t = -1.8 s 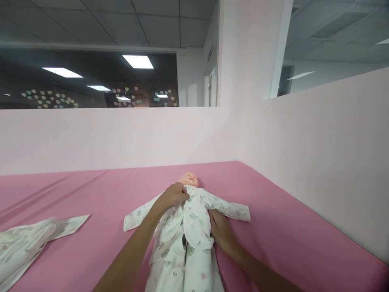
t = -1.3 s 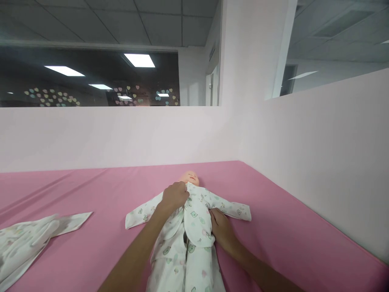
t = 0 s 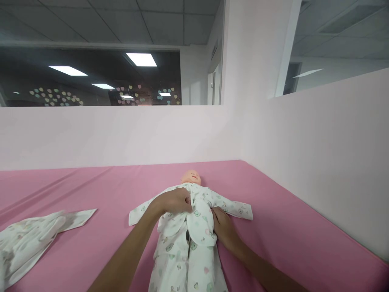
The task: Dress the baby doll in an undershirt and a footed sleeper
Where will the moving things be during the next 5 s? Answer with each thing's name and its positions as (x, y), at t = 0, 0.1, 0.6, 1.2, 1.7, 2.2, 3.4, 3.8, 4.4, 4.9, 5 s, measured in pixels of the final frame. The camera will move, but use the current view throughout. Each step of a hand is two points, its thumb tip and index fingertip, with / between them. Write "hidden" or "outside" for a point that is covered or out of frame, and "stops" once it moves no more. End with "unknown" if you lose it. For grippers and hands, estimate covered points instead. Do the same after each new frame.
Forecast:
green-printed baby jacket: (194, 213) (194, 213) (194, 212) (198, 211) (206, 212) (222, 210) (222, 202) (222, 203) (223, 201) (222, 214) (222, 209)
left hand: (187, 211)/(181, 201) (187, 211)/(181, 200) (182, 205)/(185, 206) (198, 195)/(197, 197) (170, 188)/(171, 190) (152, 192)/(149, 196) (154, 201)/(155, 201) (142, 205)/(141, 211) (153, 197)/(156, 203) (155, 210)/(153, 220) (161, 202)/(158, 211)
right hand: (211, 209)/(211, 219) (211, 209)/(211, 219) (212, 210)/(212, 220) (214, 195)/(212, 202) (213, 192)/(211, 194) (233, 193)/(232, 196) (162, 204)/(160, 200) (168, 201)/(164, 191) (164, 198)/(165, 186) (213, 186)/(213, 184) (236, 193)/(240, 197)

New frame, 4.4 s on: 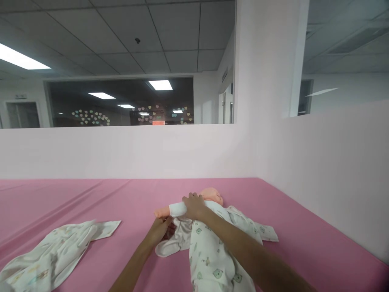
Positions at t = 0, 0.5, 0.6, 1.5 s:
green-printed baby jacket: (243, 223) (243, 238) (244, 231) (248, 240)
left hand: (174, 212)/(175, 219) (175, 227)/(173, 237) (181, 218)/(178, 228) (231, 228)/(232, 226)
right hand: (183, 215)/(184, 202) (232, 206)/(231, 204) (256, 215)/(260, 220) (284, 221)/(285, 225)

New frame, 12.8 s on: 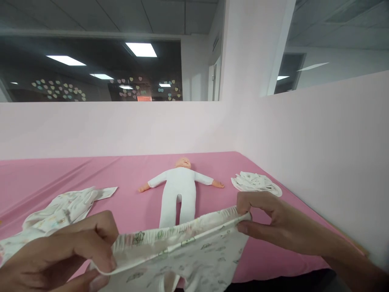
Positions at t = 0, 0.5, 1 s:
green-printed baby pants: (182, 260) outside outside
right hand: (239, 220)/(246, 223) outside (293, 248)/(297, 255)

